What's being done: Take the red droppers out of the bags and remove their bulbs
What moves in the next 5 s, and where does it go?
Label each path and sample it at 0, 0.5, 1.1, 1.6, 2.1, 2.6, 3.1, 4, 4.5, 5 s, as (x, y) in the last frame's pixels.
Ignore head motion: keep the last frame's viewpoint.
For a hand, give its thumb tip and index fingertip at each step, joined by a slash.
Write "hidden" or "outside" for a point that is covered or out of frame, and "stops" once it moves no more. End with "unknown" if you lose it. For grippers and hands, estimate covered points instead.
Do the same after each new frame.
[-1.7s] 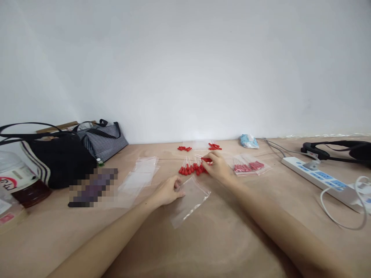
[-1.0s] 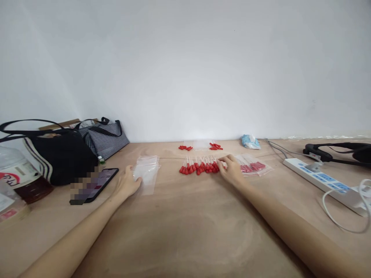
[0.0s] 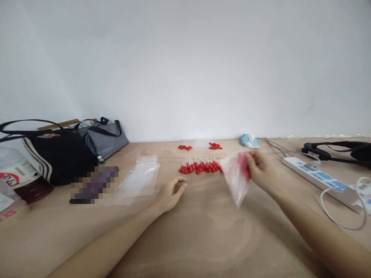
clear zip bag: (235, 178) (187, 199) (187, 201) (188, 200) (187, 200) (187, 200) (188, 200) (185, 212) (192, 201) (191, 200)
left hand: (186, 185)/(186, 183) (186, 193)/(187, 184) (196, 189)/(206, 191) (200, 188)/(200, 195) (199, 190)/(199, 194) (198, 190)/(199, 196) (197, 185)/(199, 190) (201, 193)/(198, 200) (194, 202)/(196, 184) (190, 210)/(194, 189)
right hand: (245, 156)/(244, 161) (199, 187)/(198, 184) (202, 196)/(206, 182) (202, 196)/(206, 182) (204, 194)/(206, 183) (205, 193)/(205, 184) (206, 192)/(202, 192) (206, 198)/(205, 203) (212, 205)/(208, 206) (204, 194)/(198, 191)

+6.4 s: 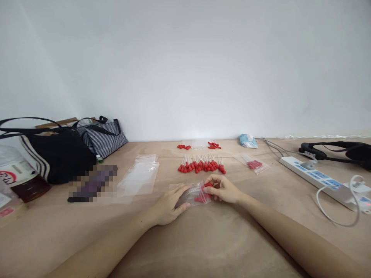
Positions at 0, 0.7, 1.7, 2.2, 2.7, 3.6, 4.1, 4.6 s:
clear zip bag: (191, 195) hidden (192, 194) (192, 194) (191, 197) (192, 194) (187, 197) (162, 173)
bunch of red droppers: (205, 186) (241, 159) (226, 164) (226, 166) (226, 166) hidden hidden hidden
bunch of red droppers: (199, 198) (199, 198) (199, 198) (199, 198) (199, 198) (224, 177) (229, 163) hidden
right hand: (203, 191)/(206, 188) (236, 160)/(239, 159) (226, 170)/(224, 163) (227, 171)/(223, 159) (204, 200)/(202, 195) (224, 181)/(225, 178) (226, 161)/(227, 162) (242, 158)/(242, 158)

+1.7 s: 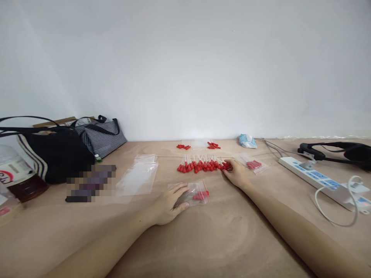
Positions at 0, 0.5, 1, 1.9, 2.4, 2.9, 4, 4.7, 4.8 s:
clear zip bag: (191, 194) (191, 195) (190, 197) (191, 194) (186, 197) (161, 173) (119, 195) stops
clear zip bag: (253, 164) (253, 164) (253, 164) (253, 164) (253, 164) hidden (213, 172) (193, 200) (193, 200)
bunch of red droppers: (199, 196) (199, 196) (199, 196) (223, 178) (228, 163) hidden hidden hidden hidden
left hand: (188, 204)/(190, 189) (188, 205)/(190, 188) (187, 199)/(191, 188) (185, 202)/(189, 188) (184, 185)/(181, 177) (155, 165)/(154, 167) (163, 173)/(162, 168) (195, 197)/(200, 186) (196, 192)/(203, 185)
right hand: (225, 170)/(223, 163) (227, 171)/(222, 159) (203, 200)/(202, 195) (224, 181)/(224, 178) (225, 161)/(226, 162) (241, 159)/(241, 158) (232, 161)/(232, 164) (204, 199)/(204, 184) (203, 198)/(204, 184)

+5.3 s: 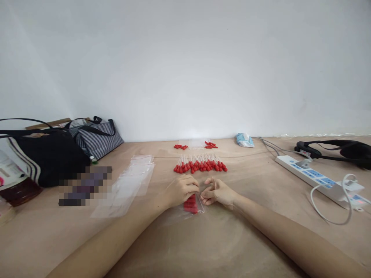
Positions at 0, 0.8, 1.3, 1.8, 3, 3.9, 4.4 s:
left hand: (197, 189)/(199, 196) (193, 189)/(197, 195) (197, 191)/(199, 194) (195, 189)/(194, 196) (182, 209)/(186, 190) (184, 206)/(188, 190) (184, 204)/(189, 193)
right hand: (199, 198)/(206, 184) (202, 199)/(201, 185) (198, 205)/(201, 199) (198, 200)/(198, 198) (201, 198)/(202, 198) (201, 205)/(203, 194) (206, 206)/(207, 196)

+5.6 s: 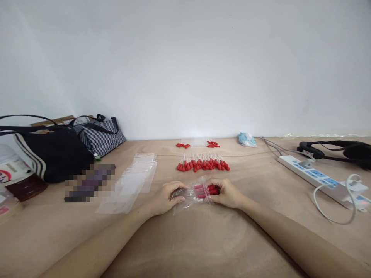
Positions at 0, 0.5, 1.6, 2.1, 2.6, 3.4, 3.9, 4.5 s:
clear zip bag: (191, 195) (190, 194) (191, 191) (192, 194) (192, 194) (176, 180) (145, 171) (143, 169)
bunch of red droppers: (210, 191) (232, 165) stops
bunch of red droppers: (198, 190) (198, 190) (198, 190) (200, 191) (209, 187) (205, 155) hidden hidden
left hand: (184, 198)/(188, 190) (181, 197)/(186, 189) (184, 193)/(187, 189) (184, 196)/(188, 188) (185, 197)/(189, 187) (170, 175)/(167, 179) (147, 173)/(148, 166) (153, 175)/(150, 165)
right hand: (206, 201)/(204, 192) (233, 168)/(231, 167) (202, 192)/(200, 189) (203, 201)/(200, 197) (206, 183)/(206, 181) (203, 155)/(201, 152) (189, 163)/(186, 161) (205, 201)/(198, 186)

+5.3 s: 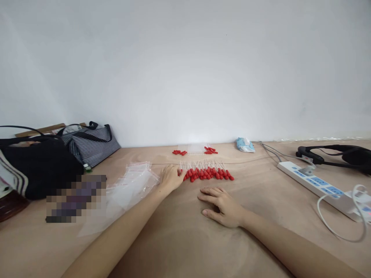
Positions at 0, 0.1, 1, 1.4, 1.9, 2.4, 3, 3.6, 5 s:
red dropper bulb: hidden hidden (183, 197) (186, 195) (186, 199) (169, 192) (173, 187) stops
clear dropper tube: hidden hidden (192, 194) (194, 195) (195, 200) (208, 183) (197, 186) stops
dropper with red bulb: hidden hidden hidden hidden hidden hidden hidden (175, 179) (191, 204)
left hand: (185, 170)/(181, 175) (184, 171)/(181, 176) (181, 200)/(180, 200) (188, 200)/(191, 190) (186, 200)/(190, 202) (169, 191)/(171, 191) (178, 190)/(171, 185) (181, 170)/(178, 176) (187, 205)/(187, 208)
right hand: (205, 215)/(198, 198) (205, 215)/(198, 198) (196, 205)/(192, 188) (196, 197)/(192, 194) (198, 200)/(193, 200) (216, 189)/(206, 180) (200, 195)/(196, 186) (206, 188)/(203, 190) (198, 205)/(195, 205)

